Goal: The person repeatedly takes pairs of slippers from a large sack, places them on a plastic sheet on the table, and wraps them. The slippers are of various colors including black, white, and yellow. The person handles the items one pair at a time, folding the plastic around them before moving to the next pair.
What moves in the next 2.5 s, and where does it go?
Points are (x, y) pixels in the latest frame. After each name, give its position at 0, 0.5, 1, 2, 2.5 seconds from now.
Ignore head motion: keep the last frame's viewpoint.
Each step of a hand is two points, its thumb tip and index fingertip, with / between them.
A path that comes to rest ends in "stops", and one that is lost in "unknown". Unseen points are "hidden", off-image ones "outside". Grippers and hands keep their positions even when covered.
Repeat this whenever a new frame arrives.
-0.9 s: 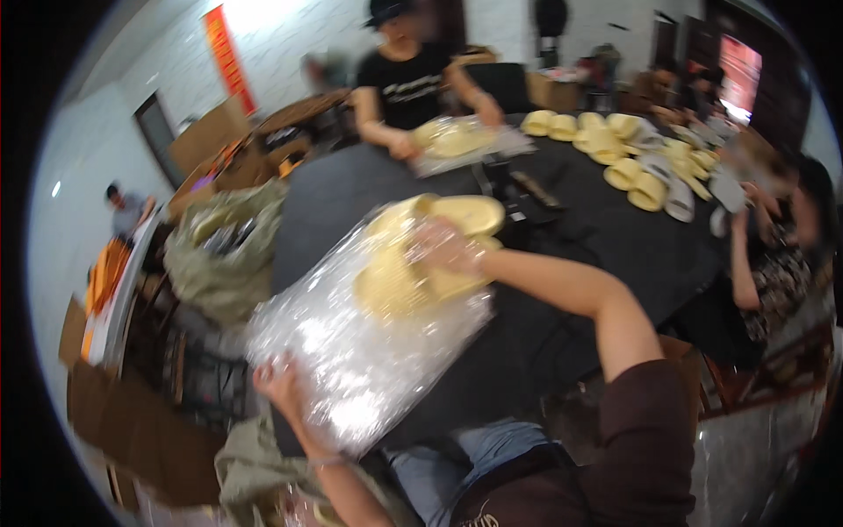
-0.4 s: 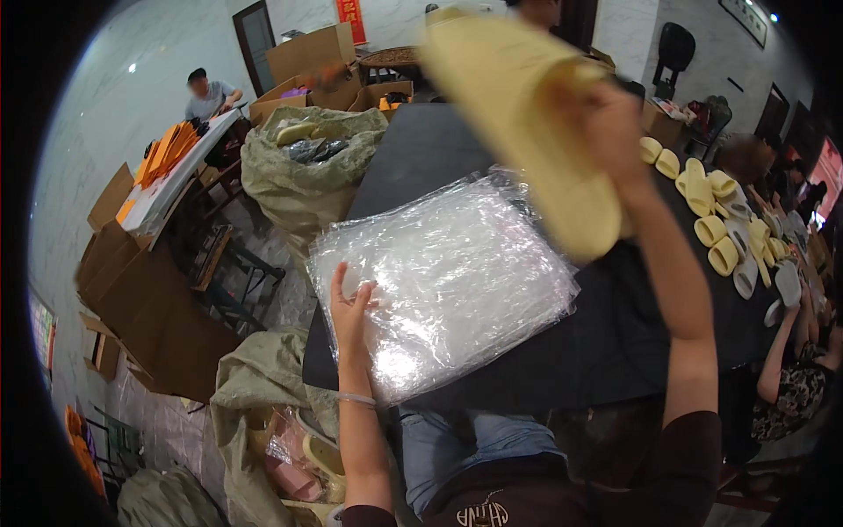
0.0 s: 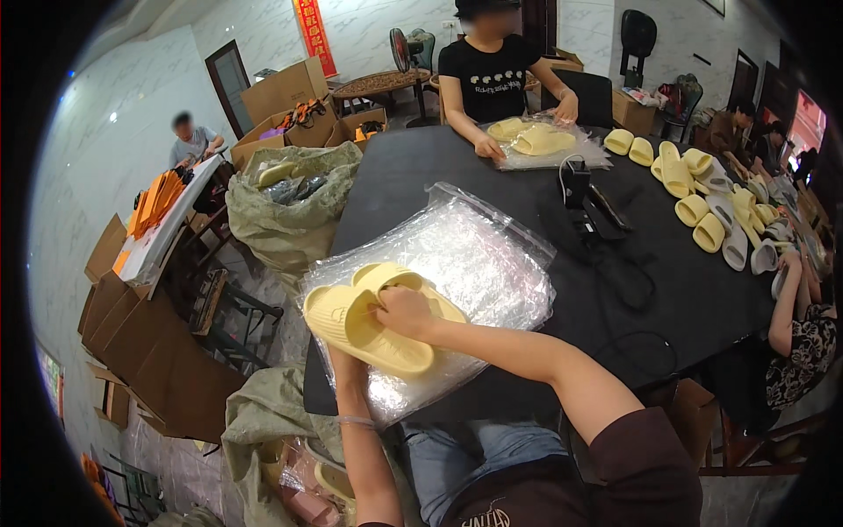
pair of yellow slippers: (382, 319) (466, 259) (453, 245) (441, 276) (472, 262)
left hand: (351, 322)/(345, 308) (350, 324)/(318, 304) (355, 369)/(339, 339) (387, 358)/(354, 340) (404, 355)/(352, 341)
right hand: (375, 307)/(386, 305) (461, 244)/(469, 245) (444, 229)/(454, 230) (434, 266)/(446, 260) (462, 249)/(476, 249)

